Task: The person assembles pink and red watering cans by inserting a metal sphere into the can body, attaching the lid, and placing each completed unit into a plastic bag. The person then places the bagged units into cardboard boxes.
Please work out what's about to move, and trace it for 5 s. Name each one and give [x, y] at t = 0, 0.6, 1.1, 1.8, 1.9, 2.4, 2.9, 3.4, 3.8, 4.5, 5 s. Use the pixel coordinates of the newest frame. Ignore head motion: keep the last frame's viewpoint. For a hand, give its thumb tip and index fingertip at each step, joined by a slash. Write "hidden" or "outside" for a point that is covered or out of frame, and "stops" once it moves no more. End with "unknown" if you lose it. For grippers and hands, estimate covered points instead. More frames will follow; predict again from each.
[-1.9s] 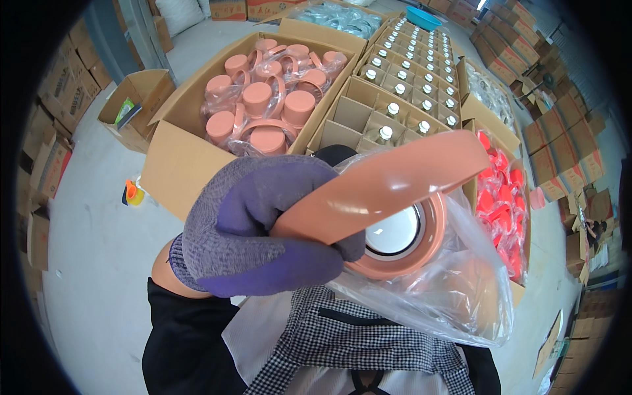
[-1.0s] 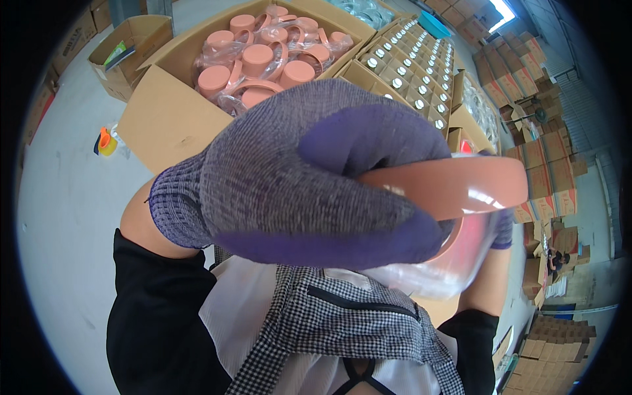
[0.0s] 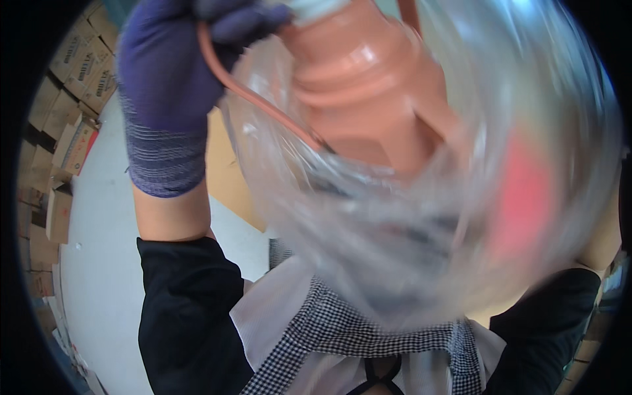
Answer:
pink thermos body with handle: [380, 128] [207, 38] [215, 58] [233, 96] [235, 87] stops
pink cup lid: hidden [384, 216] [384, 213] [398, 190] [403, 165] [272, 61] [232, 82] [227, 83] stops
clear plastic bag: [434, 207] [210, 55] [214, 69] [244, 78] [242, 70] [232, 67] stops
left hand: outside [144, 7]/[153, 6] [175, 21]/[177, 25] [224, 74]/[216, 66] [234, 69]/[227, 59] [264, 64]/[268, 57] [235, 91]/[232, 63] [237, 84]/[230, 83] [320, 119]/[325, 97] [386, 148]/[395, 133] [390, 151]/[397, 135]
right hand: [551, 75]/[539, 65] [387, 207]/[391, 205] [391, 206]/[395, 206] [413, 181]/[417, 183] [421, 162]/[421, 167] [370, 123]/[362, 119] [363, 156]/[358, 142] [355, 166]/[351, 143] [479, 201]/[489, 202] [495, 231]/[500, 229] [502, 226]/[506, 214]

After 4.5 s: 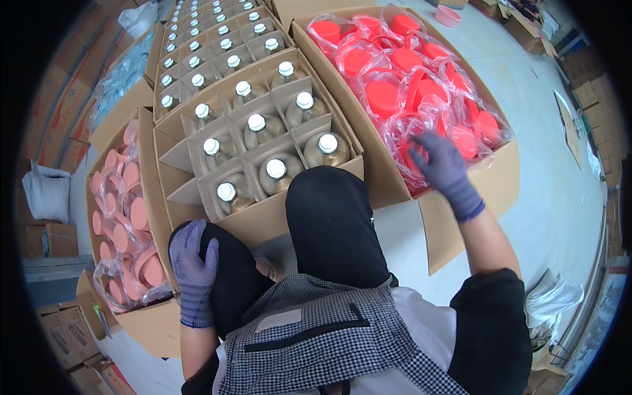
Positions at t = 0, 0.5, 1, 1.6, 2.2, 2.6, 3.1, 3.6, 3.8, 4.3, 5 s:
red thermos shell with handle: [415, 158] [415, 158] [424, 159] hidden outside [248, 379] [219, 323] [120, 298] [219, 301] [242, 259] [214, 267]
red base cap with black center: hidden hidden hidden hidden hidden hidden [111, 335] [130, 259] [153, 210] [218, 173] [223, 192]
left hand: [214, 243]/[202, 222] [219, 241]/[206, 220] [218, 246]/[206, 228] [121, 245]/[140, 72] [211, 252]/[227, 204] [214, 258]/[226, 227] [125, 319]/[113, 305] unknown
right hand: [410, 152]/[414, 143] [416, 123]/[408, 106] [450, 125]/[435, 107] unknown

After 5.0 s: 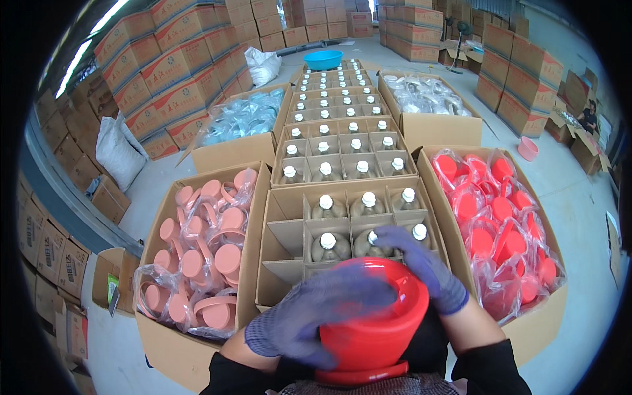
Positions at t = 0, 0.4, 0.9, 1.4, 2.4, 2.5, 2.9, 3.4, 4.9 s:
red thermos shell with handle: [367, 341] [359, 349] [375, 339] [376, 342] [376, 342] [376, 342] [376, 342] [377, 372] [368, 355]
red base cap with black center: [377, 288] [363, 304] [371, 291] [349, 222] [397, 243] [397, 249] [410, 244] hidden [386, 231]
silver glass liner: [329, 249] [329, 249] [329, 249] [331, 247] [333, 244] [333, 242] [329, 183] [394, 250] [359, 331]
left hand: [344, 338]/[375, 293] [343, 275]/[366, 281] [409, 360]/[427, 295] [330, 207]/[329, 210] [338, 250]/[329, 232] [338, 244]/[329, 226] [305, 201]/[283, 148] [373, 375]/[335, 265] [353, 316]/[376, 258]
right hand: [404, 267]/[378, 247] [400, 312]/[384, 301] [363, 264]/[338, 262] [368, 216]/[374, 187] [385, 244]/[402, 227] [380, 245]/[395, 225] [392, 207]/[342, 223] [446, 303]/[420, 231] [381, 239]/[383, 210]

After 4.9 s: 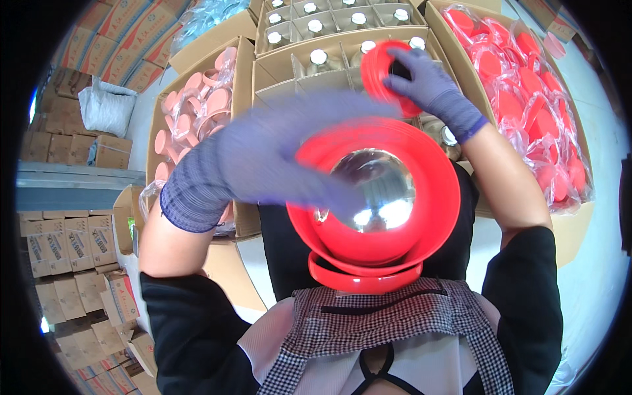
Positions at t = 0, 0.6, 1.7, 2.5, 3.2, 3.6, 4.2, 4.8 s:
red thermos shell with handle: [373, 232] [369, 272] [361, 260] [356, 208] [363, 205] [332, 189] [342, 229] [350, 212]
red base cap with black center: [393, 77] [359, 113] [358, 157] [350, 107] [345, 128] [301, 111] [301, 145] [337, 131]
left hand: [345, 169]/[372, 85] [303, 234]/[315, 105] [316, 162]/[310, 90] [267, 77]/[322, 86] [295, 131]/[318, 106] [267, 89]/[298, 95] [258, 108]/[293, 126] [280, 140]/[303, 141]
right hand: [388, 85]/[386, 53] [392, 86]/[378, 70] [412, 180]/[379, 137] [417, 45]/[360, 75] [398, 92]/[363, 98] [458, 91]/[391, 90] [362, 158]/[363, 135] [395, 105]/[367, 107]

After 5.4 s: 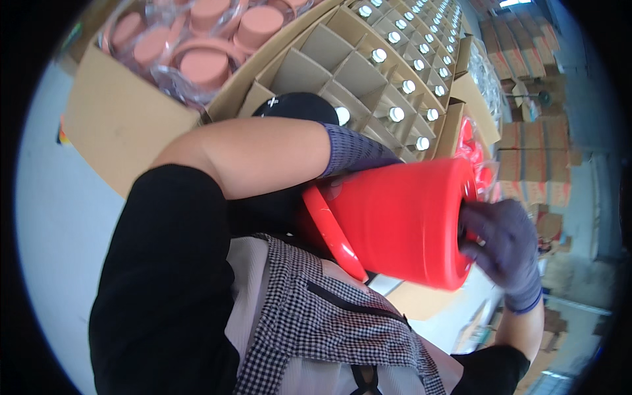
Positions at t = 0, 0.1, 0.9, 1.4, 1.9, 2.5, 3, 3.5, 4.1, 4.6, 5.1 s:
red thermos shell with handle: [385, 222] [389, 235] [355, 221] [355, 221] [355, 221] [324, 235] [397, 229] [466, 265] [481, 167] [506, 234] [486, 260]
red base cap with black center: [460, 225] [464, 239] [431, 215] [431, 215] [431, 215] [343, 225] hidden hidden hidden hidden hidden
clear plastic bag: [464, 253] [464, 253] [464, 253] [471, 226] [494, 209] [442, 199] [508, 216] [492, 308] [452, 109] [490, 245] [501, 286]
red thermos shell with handle: [457, 265] [457, 265] [457, 265] [457, 265] [457, 265] [457, 265] [457, 265] [451, 263] [446, 261] [440, 256] [435, 252]
clear plastic bag: [457, 271] [457, 271] [457, 271] [457, 271] [457, 271] [457, 271] [457, 271] [453, 255] [449, 239] [454, 244] [458, 247]
left hand: [412, 179]/[414, 192] [419, 187]/[422, 200] [401, 110]/[407, 129] [435, 156]/[449, 130] [409, 113]/[416, 103] [295, 238]/[328, 212] [472, 48]/[471, 41] [513, 227]/[537, 172] unknown
right hand: [461, 250]/[466, 213] [455, 265]/[462, 226] [491, 214]/[491, 212] [469, 235]/[460, 232] [464, 272]/[463, 246] [355, 244]/[365, 226] [404, 249]/[384, 232] [554, 237]/[550, 218] [422, 241]/[436, 236] [455, 251]/[452, 248] [459, 254]/[455, 252]

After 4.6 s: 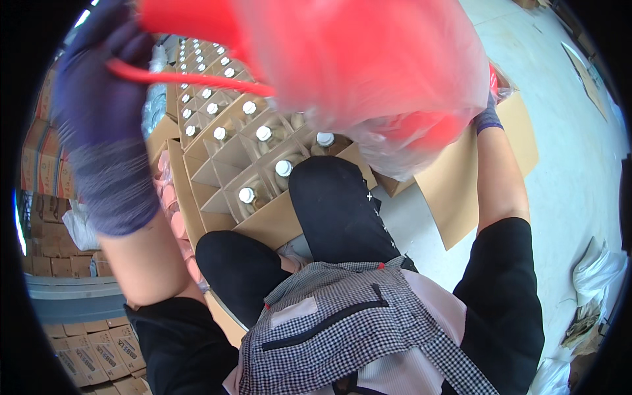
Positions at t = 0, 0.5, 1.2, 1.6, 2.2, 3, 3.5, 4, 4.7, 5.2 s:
red thermos shell with handle: [346, 59] [404, 87] [405, 132] [408, 132] [414, 134] stops
clear plastic bag: [370, 84] [430, 87] [395, 120] [387, 123] [372, 155] stops
red thermos shell with handle: [454, 107] [454, 106] [452, 111] [460, 73] [330, 35] [255, 243] [244, 192] [294, 134] [238, 226] [218, 212]
clear plastic bag: [435, 87] [451, 77] [433, 78] [443, 70] [226, 63] [164, 177] [138, 184] [196, 164] [170, 169] [170, 169]
left hand: [110, 24]/outside [379, 60]/[385, 41] [415, 113]/[416, 117] [421, 140]/[428, 130] [228, 91]/[270, 82] [169, 193]/[184, 170] [150, 210]/[149, 189] [178, 157]/[172, 159] [161, 185]/[183, 188] [178, 188]/[199, 188]
right hand: [459, 80]/[457, 81] [460, 79]/[459, 82] [456, 70]/[447, 72] [470, 1]/[467, 6] unknown

